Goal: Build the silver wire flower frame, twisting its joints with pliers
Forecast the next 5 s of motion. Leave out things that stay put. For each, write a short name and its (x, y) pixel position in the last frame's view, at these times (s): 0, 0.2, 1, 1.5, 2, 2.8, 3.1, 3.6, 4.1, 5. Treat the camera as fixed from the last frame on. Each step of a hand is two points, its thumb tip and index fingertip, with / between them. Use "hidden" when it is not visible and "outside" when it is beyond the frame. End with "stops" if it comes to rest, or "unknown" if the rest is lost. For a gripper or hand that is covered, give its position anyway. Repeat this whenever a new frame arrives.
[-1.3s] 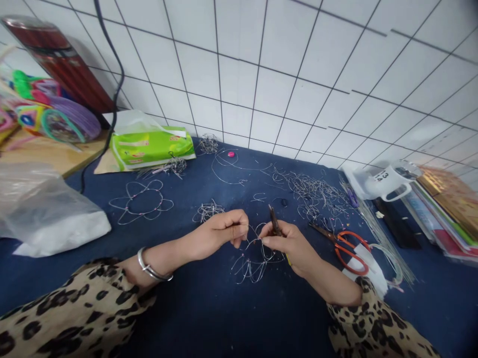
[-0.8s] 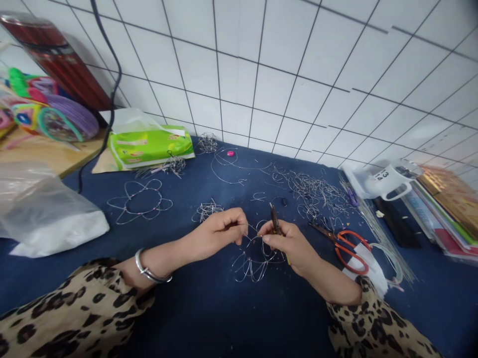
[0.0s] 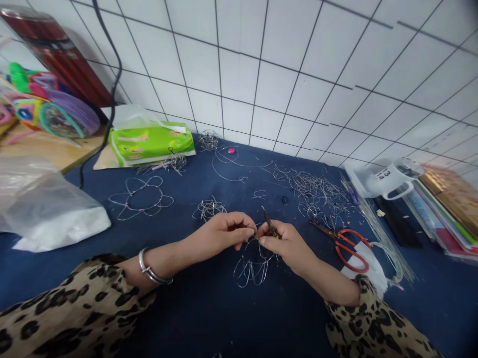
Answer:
silver wire flower frame: (255, 259) (254, 260) (246, 247) (251, 238) (244, 241) (249, 256) (247, 258) (247, 257) (251, 257) (253, 253)
yellow-handled pliers: (272, 228) (271, 229) (267, 221) (273, 209) (278, 212) (284, 213) stops
left hand: (254, 231)/(256, 234) (254, 230)/(252, 235) (247, 213)/(246, 220) (246, 210)/(246, 215) (243, 213)/(241, 217) (249, 225)/(249, 231) (250, 224)/(250, 231) (248, 227)/(247, 232) (248, 226)/(248, 232) (246, 225)/(249, 226)
right hand: (260, 239)/(260, 240) (261, 238)/(259, 238) (253, 232)/(253, 214) (259, 223)/(258, 216) (273, 219)/(276, 212) (264, 227)/(255, 228) (257, 237)/(254, 233) (256, 236)/(255, 237) (250, 235)/(256, 238) (256, 230)/(254, 233)

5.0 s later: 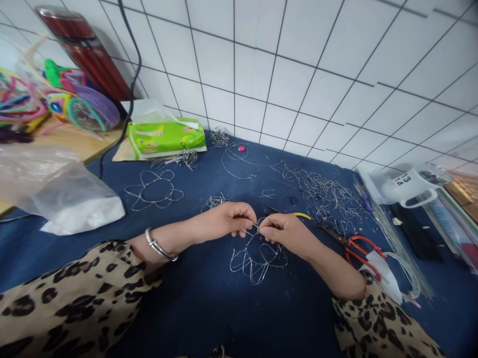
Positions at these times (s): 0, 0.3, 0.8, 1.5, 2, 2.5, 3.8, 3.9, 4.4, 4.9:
left hand: (253, 225)/(256, 226) (252, 223)/(252, 225) (251, 220)/(253, 221) (249, 221)/(251, 225) (248, 223)/(251, 227) (246, 224)/(249, 229) (228, 261)/(228, 269) (227, 262)/(226, 271) (228, 258)/(227, 261) (238, 238)/(240, 236)

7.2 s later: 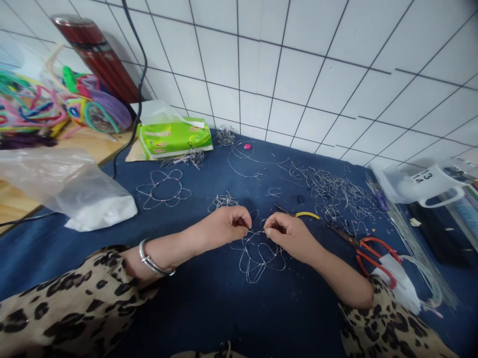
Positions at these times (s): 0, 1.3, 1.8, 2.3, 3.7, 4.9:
left hand: (248, 232)/(251, 231) (242, 232)/(245, 230) (244, 234)/(246, 233) (238, 232)/(243, 231) (243, 229)/(246, 230) (240, 225)/(247, 224)
right hand: (270, 231)/(268, 234) (265, 232)/(259, 227) (265, 236)/(257, 236) (265, 236)/(258, 232) (264, 234)/(258, 231) (263, 233)/(259, 229)

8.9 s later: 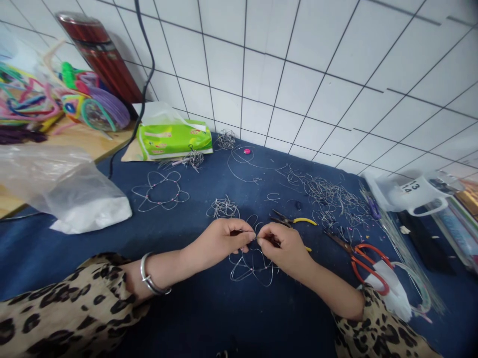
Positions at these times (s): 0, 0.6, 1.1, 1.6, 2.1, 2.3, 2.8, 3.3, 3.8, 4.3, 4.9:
silver wire flower frame: (254, 258) (252, 257) (255, 259) (253, 254) (245, 254) (246, 252) (248, 254) (247, 254) (249, 248) (247, 252) (244, 253)
yellow-handled pliers: (292, 222) (289, 224) (293, 231) (296, 234) (285, 247) (285, 245) (282, 245) (281, 246) (282, 244) (286, 240) (280, 247)
left hand: (253, 235)/(255, 241) (250, 234)/(249, 241) (250, 236)/(250, 242) (247, 235)/(248, 241) (246, 229)/(249, 234) stops
right hand: (263, 241)/(260, 243) (286, 229)/(281, 219) (295, 250)/(297, 221) (296, 244)/(296, 231) (286, 268)/(282, 245) (285, 262)/(282, 243) (283, 260)/(280, 241) (282, 259)/(280, 244) (284, 255)/(281, 240) (289, 253)/(286, 235) (283, 261)/(282, 247)

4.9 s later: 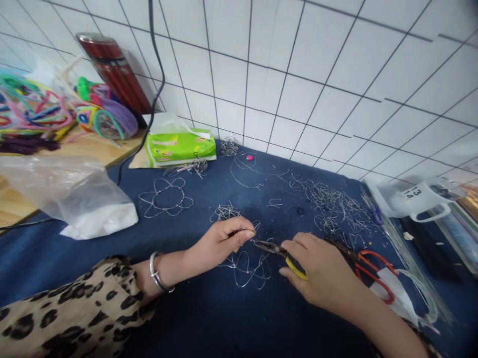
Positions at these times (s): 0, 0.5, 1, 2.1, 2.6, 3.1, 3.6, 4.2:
silver wire flower frame: (248, 260) (247, 260) (247, 261) (245, 261) (243, 264) (248, 264) (247, 269) (247, 270)
yellow-handled pliers: (283, 254) (282, 255) (281, 255) (281, 255) (291, 238) (298, 236) stops
right hand: (286, 268)/(285, 254) (288, 264)/(283, 253) (286, 265)/(281, 253) (286, 264)/(282, 253) (292, 252)/(292, 234) (268, 254)/(271, 247) (262, 249)/(264, 251) (264, 250)/(265, 260)

